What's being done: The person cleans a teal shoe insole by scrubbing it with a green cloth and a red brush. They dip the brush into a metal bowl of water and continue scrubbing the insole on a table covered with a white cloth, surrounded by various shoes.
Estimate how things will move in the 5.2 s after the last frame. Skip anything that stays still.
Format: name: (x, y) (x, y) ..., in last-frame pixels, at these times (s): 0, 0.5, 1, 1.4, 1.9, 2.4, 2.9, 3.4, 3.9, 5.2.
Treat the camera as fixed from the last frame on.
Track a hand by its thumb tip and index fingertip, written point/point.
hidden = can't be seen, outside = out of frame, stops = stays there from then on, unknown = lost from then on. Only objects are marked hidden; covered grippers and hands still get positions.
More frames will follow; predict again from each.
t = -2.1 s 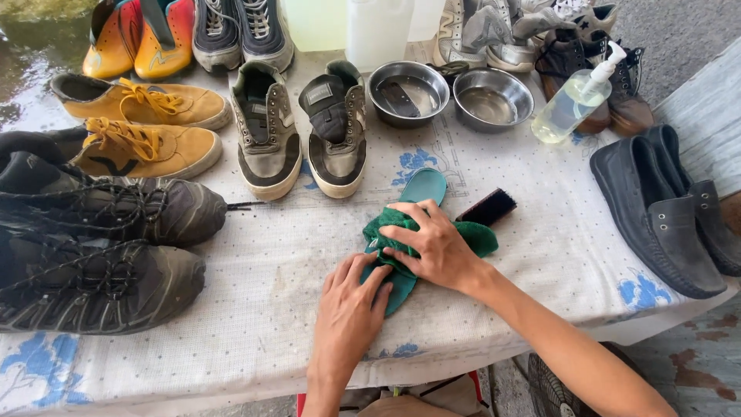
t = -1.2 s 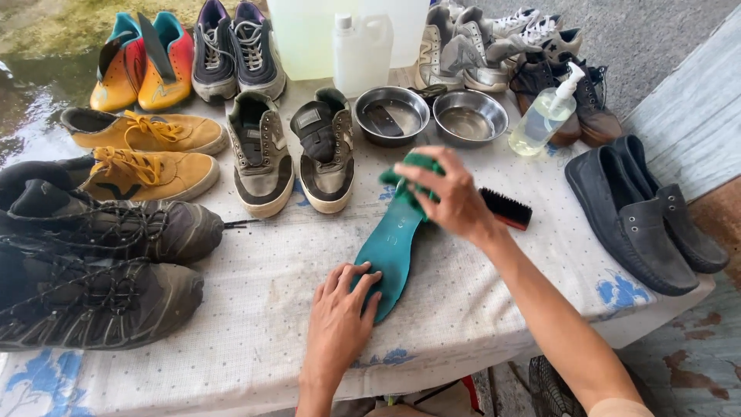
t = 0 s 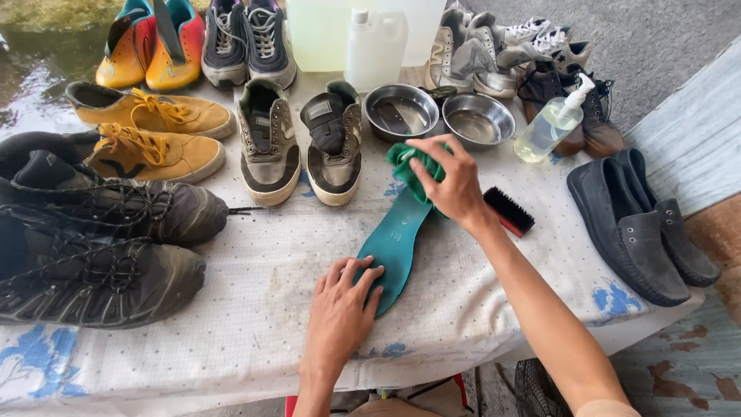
teal shoe insole: (396, 239) (391, 247) (393, 243) (392, 240) (395, 244) (390, 254) (392, 246) (391, 247) (391, 247) (396, 242)
green cloth: (415, 170) (425, 197) (439, 147) (426, 234) (424, 186) (412, 222) (421, 194) (405, 205) (421, 192) (513, 226)
right hand: (412, 165)/(410, 151) (391, 205)/(395, 198) (438, 143)/(440, 132) (392, 253)/(391, 242) (417, 186)/(426, 180) (396, 235)/(386, 222) (407, 196)/(410, 187) (396, 214)/(400, 204) (397, 195)/(403, 187) (426, 196)/(428, 176)

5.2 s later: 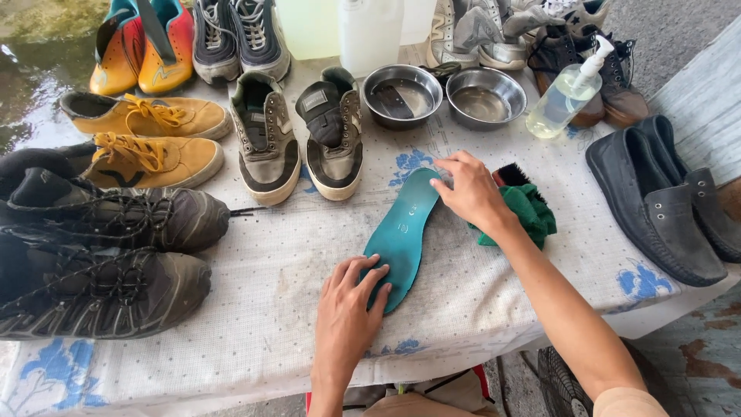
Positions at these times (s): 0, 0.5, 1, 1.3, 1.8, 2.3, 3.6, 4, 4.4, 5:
teal shoe insole: (402, 234) (402, 235) (402, 235) (401, 240) (404, 211) (405, 245) (410, 266) stops
left hand: (388, 287)/(385, 271) (388, 285)/(385, 270) (388, 286)/(385, 270) (403, 296)/(383, 259) (356, 270)/(326, 230) (338, 184)/(325, 149) (423, 319)/(415, 274) stops
right hand: (432, 183)/(434, 162) (429, 185)/(427, 170) (433, 184)/(432, 150) (428, 184)/(423, 161) (460, 153)/(453, 146) (470, 263)/(442, 254) (429, 180)/(444, 133) (410, 182)/(420, 129) (402, 168)/(404, 125) (404, 187)/(406, 136)

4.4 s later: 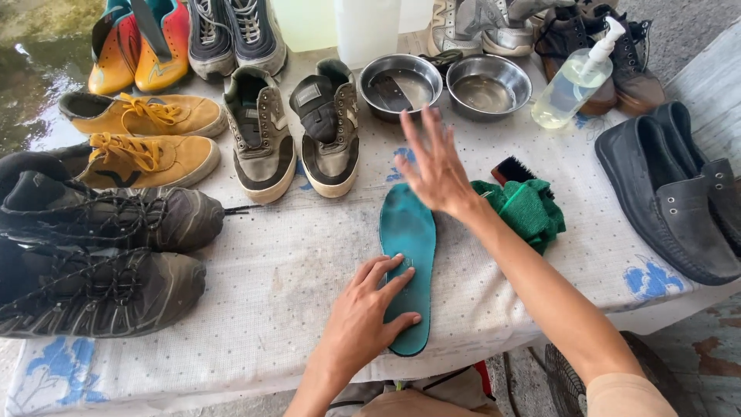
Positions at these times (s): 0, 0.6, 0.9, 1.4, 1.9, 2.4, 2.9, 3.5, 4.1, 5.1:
teal shoe insole: (409, 262) (407, 259) (405, 252) (404, 249) (388, 245) (374, 235) stops
red brush with black bristles: (512, 171) (512, 171) (512, 171) (512, 163) (492, 70) (424, 58) (440, 58) (395, 79) (394, 58) (394, 65)
left hand: (419, 316)/(411, 271) (419, 315)/(411, 271) (458, 337)/(420, 273) (380, 315)/(404, 256) (360, 311)/(375, 260) (359, 311)/(371, 256) stops
right hand: (397, 162)/(399, 117) (401, 181)/(402, 128) (477, 159)/(498, 134) (500, 179)/(525, 161) (497, 88)/(521, 71) (435, 66)/(447, 53) (459, 69)/(460, 63) (399, 90)/(426, 73) (404, 74)/(429, 61) (411, 81)/(418, 85)

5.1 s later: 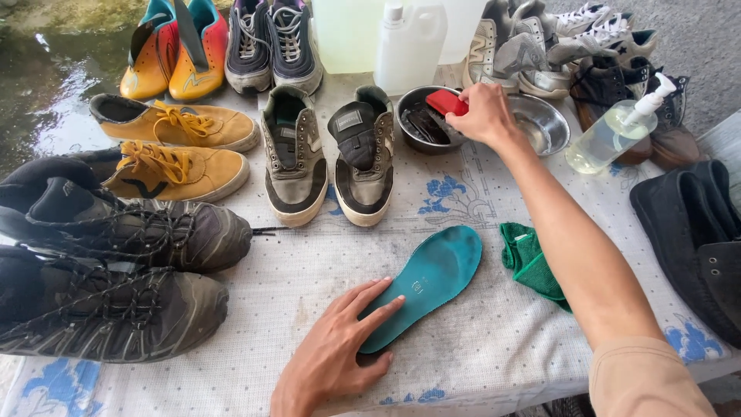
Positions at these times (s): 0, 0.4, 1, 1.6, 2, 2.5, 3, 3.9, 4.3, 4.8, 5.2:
red brush with black bristles: (447, 104) (458, 64) (459, 73) (473, 39) (440, 89) (463, 45) (445, 65) (437, 88) (435, 62) (462, 70) (475, 75)
left hand: (392, 358)/(406, 300) (392, 359)/(405, 300) (396, 345)/(403, 296) (397, 343)/(402, 292) (398, 342)/(400, 291) (396, 335)/(400, 294) (396, 333)/(400, 292) (394, 332)/(399, 288) stops
right hand: (450, 117)/(456, 122) (463, 86)/(469, 64) (474, 91)/(474, 53) (476, 79)/(465, 37) (463, 104)/(445, 47) (463, 87)/(455, 40) (462, 96)/(448, 51) (453, 92)/(450, 55) (451, 102)/(438, 68) (462, 74)/(463, 54) (481, 76)/(478, 63)

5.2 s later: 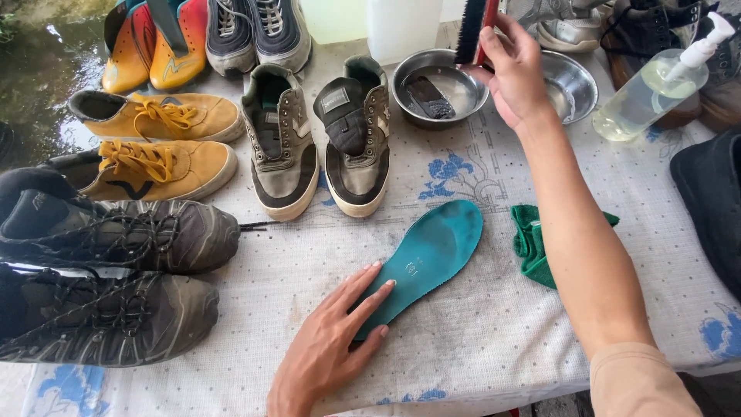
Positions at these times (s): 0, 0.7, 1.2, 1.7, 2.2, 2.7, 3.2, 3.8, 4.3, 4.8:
red brush with black bristles: (477, 29) (542, 64) (533, 85) (556, 56) (558, 31) (558, 41) (555, 49) (559, 40) (563, 44) (620, 12)
left hand: (388, 328)/(394, 280) (395, 297)/(414, 262) (389, 290)/(404, 255) (381, 281)/(392, 241) (375, 264)/(384, 237) (385, 286)/(387, 237) stops
right hand: (483, 30)/(481, 14) (545, 80)/(555, 44) (535, 103)/(542, 74) (561, 73)/(569, 36) (570, 48)/(580, 10) (567, 63)/(576, 26) (565, 70)/(570, 37) (569, 66)/(580, 25) (588, 56)/(604, 15) (595, 43)/outside

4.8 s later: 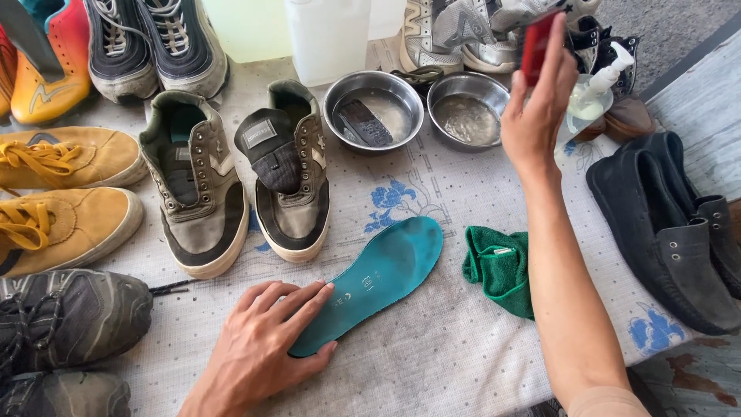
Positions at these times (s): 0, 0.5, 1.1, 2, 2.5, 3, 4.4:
red brush with black bristles: (537, 44) (525, 46) (516, 51) (495, 71) (520, 52) (520, 56) (490, 73)
right hand: (518, 72)/(552, 29) (518, 74)/(534, 35) (515, 83)/(528, 43) (496, 96)/(501, 55) (507, 81)/(521, 43) (503, 83)/(525, 43) (502, 85)/(507, 55)

